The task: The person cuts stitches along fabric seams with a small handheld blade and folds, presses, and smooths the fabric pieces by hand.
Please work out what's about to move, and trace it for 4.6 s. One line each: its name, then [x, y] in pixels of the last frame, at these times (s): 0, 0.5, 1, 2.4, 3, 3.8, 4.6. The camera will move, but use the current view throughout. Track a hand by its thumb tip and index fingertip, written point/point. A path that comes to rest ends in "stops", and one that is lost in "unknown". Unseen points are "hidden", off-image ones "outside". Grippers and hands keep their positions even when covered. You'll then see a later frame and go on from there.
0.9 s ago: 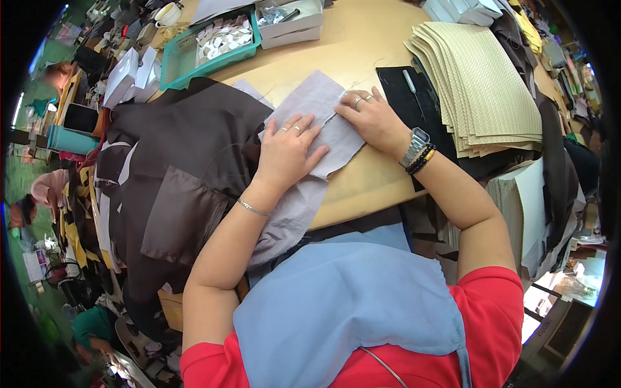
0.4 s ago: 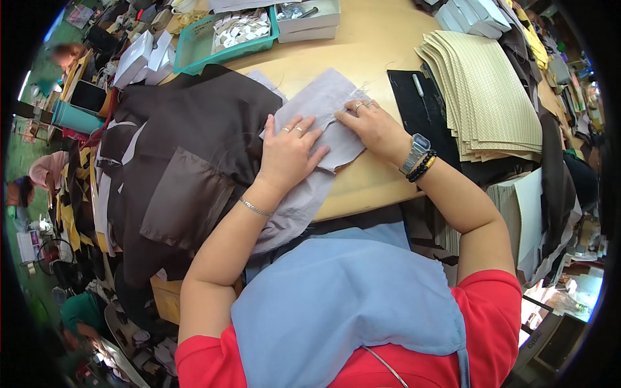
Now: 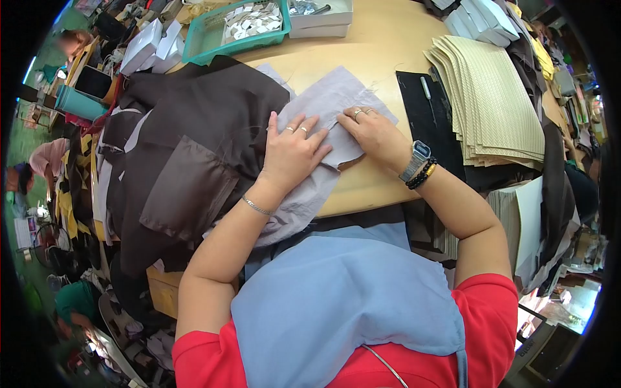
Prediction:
light lavender fabric piece: [326, 145] [322, 154] [317, 156] [318, 158] [327, 153] [315, 158] [314, 159]
left hand: [328, 148]/[323, 132] [321, 152]/[312, 141] [316, 155]/[308, 148] [308, 170]/[301, 132] unknown
right hand: [347, 145]/[339, 118] [344, 144]/[330, 126] [337, 163]/[323, 133] [329, 149]/[327, 141] [369, 102]/[375, 96] [320, 153]/[310, 148] [323, 154]/[313, 147]

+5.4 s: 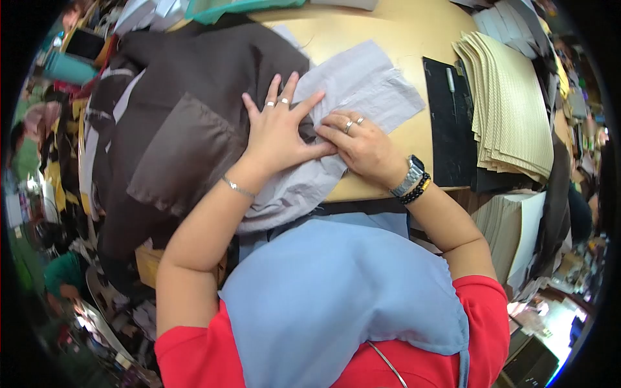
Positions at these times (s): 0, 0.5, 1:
right hand: [339, 144]/[322, 128] [380, 110]/[379, 89] [374, 109]/[371, 88]

